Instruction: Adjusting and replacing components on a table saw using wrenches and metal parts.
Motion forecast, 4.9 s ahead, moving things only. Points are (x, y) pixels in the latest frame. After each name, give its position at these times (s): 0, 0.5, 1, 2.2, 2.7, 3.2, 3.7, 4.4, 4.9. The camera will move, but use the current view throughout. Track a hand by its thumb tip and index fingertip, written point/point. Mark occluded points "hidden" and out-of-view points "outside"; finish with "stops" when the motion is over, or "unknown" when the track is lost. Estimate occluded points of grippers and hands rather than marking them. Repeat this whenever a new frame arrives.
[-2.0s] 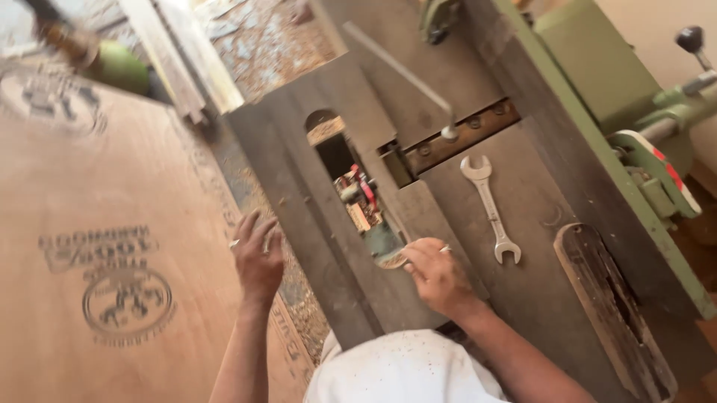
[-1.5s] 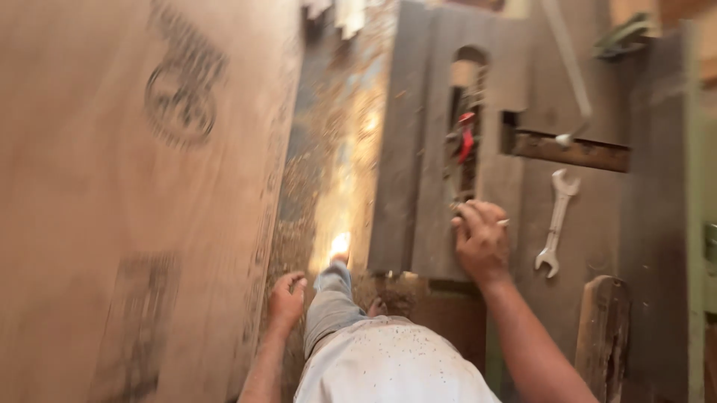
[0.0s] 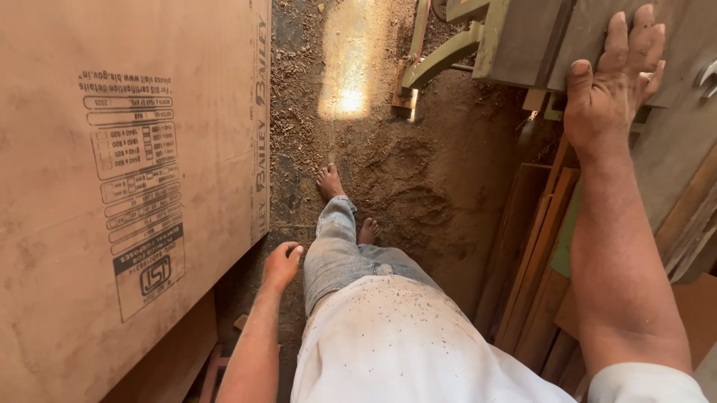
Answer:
left hand: (301, 248)/(295, 244) (306, 286)/(304, 284) (345, 380)/(341, 378) unknown
right hand: (574, 66)/(615, 17) (515, 41)/outside outside (337, 208)/(329, 197) unknown

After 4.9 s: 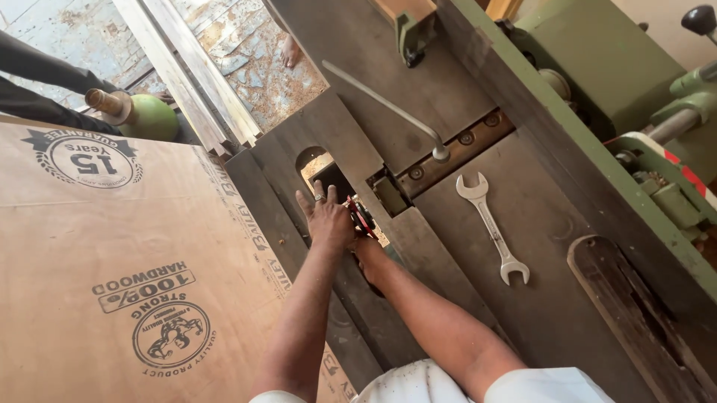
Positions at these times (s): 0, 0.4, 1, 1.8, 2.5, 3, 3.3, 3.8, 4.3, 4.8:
silver double open-ended wrench: (493, 228) (493, 228) (493, 228) (493, 228) (493, 228) (488, 232) (490, 240) (494, 275) (495, 270) (502, 282)
left hand: (341, 226)/(342, 213) (343, 234)/(340, 224) (344, 226)/(341, 220) (349, 221)/(342, 210) (347, 216)/(337, 202) (330, 189)/(318, 170) (321, 186)/(305, 154) (333, 201)/(315, 156) (321, 191)/(307, 153) (328, 205)/(313, 158)
right hand: (348, 244)/(342, 237) (350, 243)/(344, 233) (351, 235)/(346, 234) (345, 229)/(340, 230) (367, 263)/(359, 250) (489, 286)/(496, 255) (493, 301)/(493, 275) (495, 353)/(495, 307) (509, 322)/(504, 307) (514, 333)/(506, 317)

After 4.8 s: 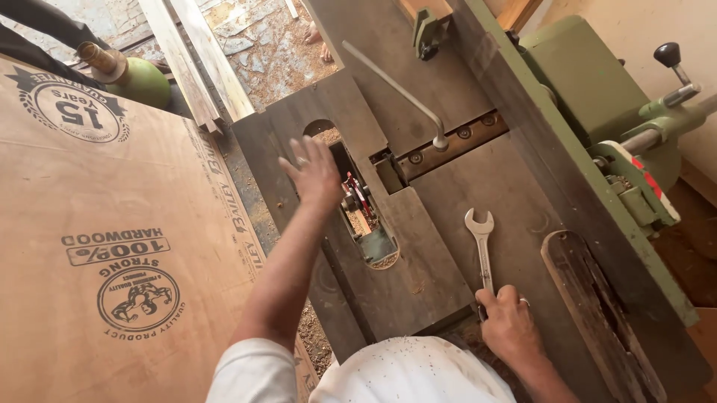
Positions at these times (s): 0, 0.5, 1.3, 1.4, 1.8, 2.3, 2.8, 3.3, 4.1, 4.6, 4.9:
silver double open-ended wrench: (484, 262) (486, 269) (493, 262) (457, 252) (363, 219) (360, 221) (360, 204) (364, 218) (362, 223) (364, 226) (362, 229)
left hand: (327, 181)/(319, 133) (342, 197)/(328, 143) (336, 189)/(315, 159) (334, 195)/(316, 170) (328, 204)/(321, 190) stops
right hand: (488, 312)/(483, 298) (488, 317)/(483, 300) (506, 288)/(503, 276) (477, 277)/(474, 267) (373, 236)/(372, 226) (370, 250)/(371, 237) (364, 229)/(363, 218) (375, 245)/(377, 235) (374, 250)/(375, 239) (380, 254)/(383, 244) (375, 258)/(373, 251)

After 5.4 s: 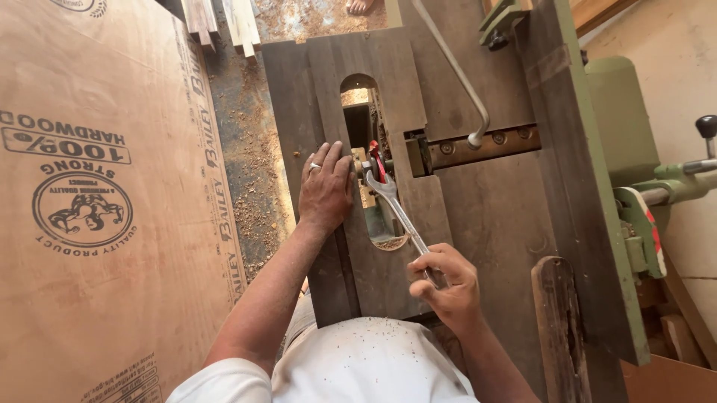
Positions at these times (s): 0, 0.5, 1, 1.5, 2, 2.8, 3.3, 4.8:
silver double open-ended wrench: (408, 226) (403, 215) (389, 203) (387, 185) (373, 166) hidden hidden hidden
left hand: (353, 173)/(348, 157) (354, 172)/(349, 159) (353, 172)/(348, 159) (354, 172)/(349, 159) (354, 173)/(348, 160) (378, 153)/(374, 139) (371, 129)/(369, 133) (368, 116)/(364, 124)
right hand: (412, 283)/(416, 264) (422, 245)/(419, 239) (402, 228)/(402, 225) (400, 192)/(400, 190) (378, 149)/(381, 134) (363, 103)/(364, 106) (357, 84)/(360, 88) (344, 65)/(353, 71)

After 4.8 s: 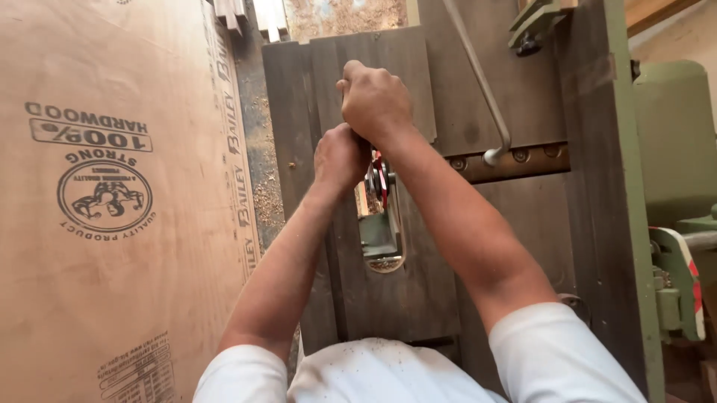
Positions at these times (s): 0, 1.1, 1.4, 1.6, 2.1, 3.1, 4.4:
silver double open-ended wrench: hidden hidden hidden hidden (353, 138) (312, 155) (353, 219)
L-shaped metal socket wrench: (478, 71) (478, 71) (478, 71) (478, 71) (463, 78) (479, 95) (480, 98)
left hand: (369, 135)/(365, 142) (371, 139)/(366, 142) (372, 138)/(365, 144) (369, 136)/(366, 143) (360, 129)/(358, 124) (317, 120)/(326, 120) (368, 218)/(370, 204)
right hand: (342, 83)/(352, 89) (337, 67)/(349, 76) (336, 70)/(346, 79) (332, 70)/(344, 77) (456, 100)/(479, 79) (484, 125)/(490, 115) (491, 125)/(499, 125)

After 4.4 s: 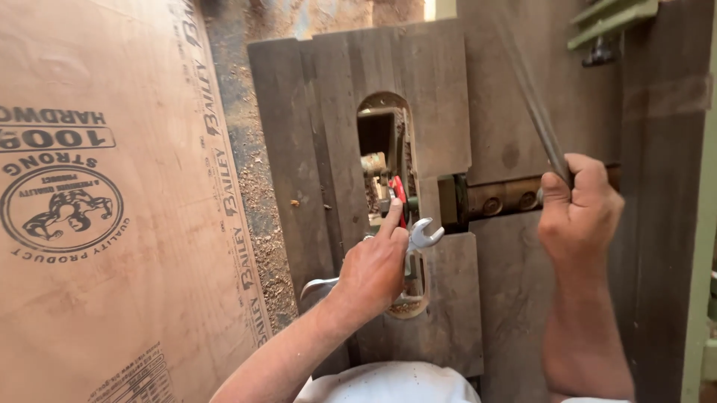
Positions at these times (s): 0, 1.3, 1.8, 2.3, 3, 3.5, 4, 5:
silver double open-ended wrench: (372, 266) (369, 278) (371, 255) (365, 254) (321, 270) (317, 314) (450, 396) (484, 332)
L-shaped metal socket wrench: (542, 125) (643, 122) (617, 135) (595, 122) (531, 122) (523, 125) (517, 112) (517, 112)
red cutter head: (400, 199) (399, 200) (400, 194) (404, 207) (396, 225) stops
left hand: (388, 263)/(392, 248) (384, 279)/(390, 268) (395, 253)/(398, 237) (401, 243)/(395, 230) (325, 241)/(336, 229) (315, 301)/(305, 252) outside (365, 345)/(360, 324)
right hand: (554, 165)/(563, 163) (607, 183)/(607, 182) (592, 165)/(591, 160) (575, 135)/(572, 139) (531, 150)/(535, 149) (527, 160)/(537, 146) (431, 377)/(426, 346) (483, 335)/(486, 318)

